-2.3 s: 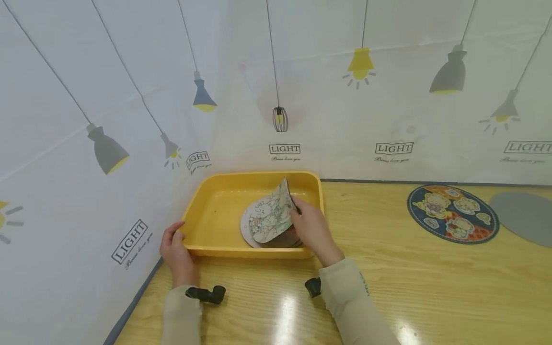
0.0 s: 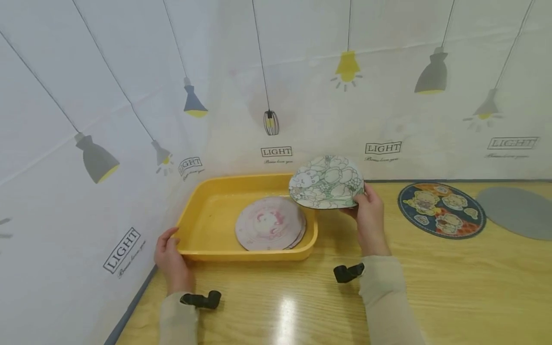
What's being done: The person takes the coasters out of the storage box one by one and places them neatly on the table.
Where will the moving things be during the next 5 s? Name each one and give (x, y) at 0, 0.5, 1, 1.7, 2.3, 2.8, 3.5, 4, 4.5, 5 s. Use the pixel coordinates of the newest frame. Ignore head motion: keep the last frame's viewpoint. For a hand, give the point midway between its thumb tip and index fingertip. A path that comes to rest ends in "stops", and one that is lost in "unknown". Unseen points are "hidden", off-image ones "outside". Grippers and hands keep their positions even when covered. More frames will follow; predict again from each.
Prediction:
white round coaster with green drawings: (327, 182) (340, 184) (353, 188) (364, 191) (365, 197) (364, 204) (365, 207) stops
right hand: (352, 186) (365, 189) (379, 194) (391, 198) (387, 203) (389, 205) (394, 208) (391, 214) (394, 213) (399, 209)

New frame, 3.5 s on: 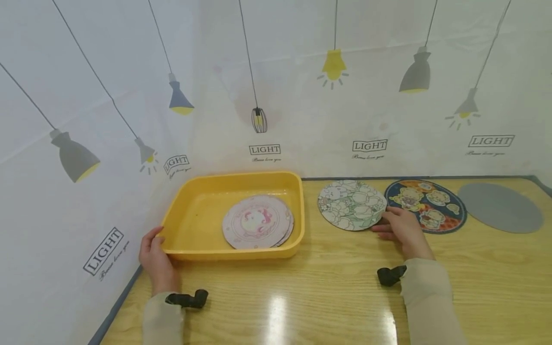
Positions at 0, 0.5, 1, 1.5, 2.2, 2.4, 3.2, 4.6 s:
right hand: (380, 205) (378, 210) (380, 210) (385, 206) (364, 195) (357, 191) (333, 185) (276, 223)

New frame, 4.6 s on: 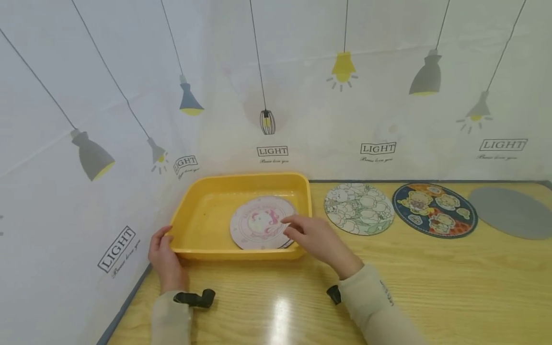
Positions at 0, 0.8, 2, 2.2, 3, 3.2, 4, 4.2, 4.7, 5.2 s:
right hand: (283, 224) (278, 221) (278, 229) (278, 230) (275, 215) (275, 225) (270, 223) (269, 218) (269, 220) (268, 216)

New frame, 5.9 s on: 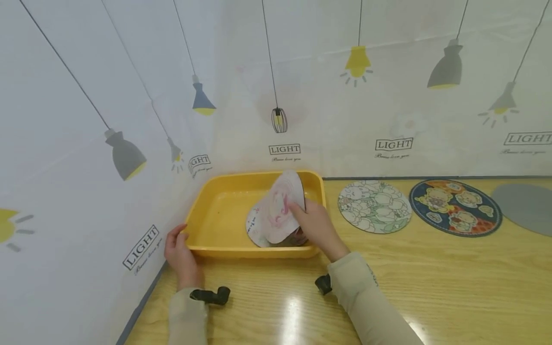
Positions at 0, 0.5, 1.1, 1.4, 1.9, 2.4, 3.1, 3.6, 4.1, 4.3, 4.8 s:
pink round cartoon coaster: (283, 208) (290, 207) (315, 196) (327, 193) (337, 195) (335, 199) (335, 200) (337, 200) (339, 200) (340, 200) (360, 190)
right hand: (289, 205) (291, 202) (315, 189) (327, 188) (345, 192) (349, 202) (348, 203) (350, 203) (352, 202) (355, 202) (377, 192)

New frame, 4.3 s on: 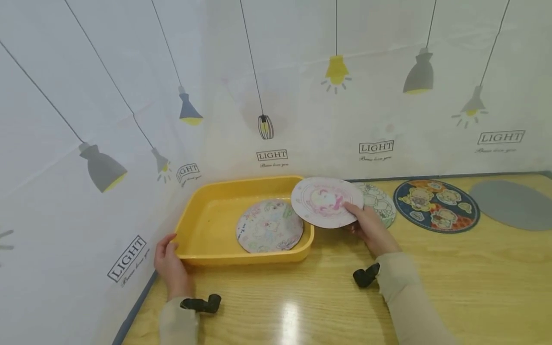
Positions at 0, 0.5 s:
pink round cartoon coaster: (327, 202) (345, 192)
right hand: (342, 204) (361, 193)

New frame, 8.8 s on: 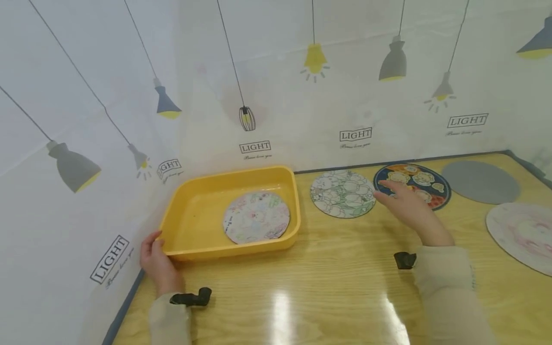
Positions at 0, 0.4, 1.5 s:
right hand: (373, 185) (350, 181) (293, 189)

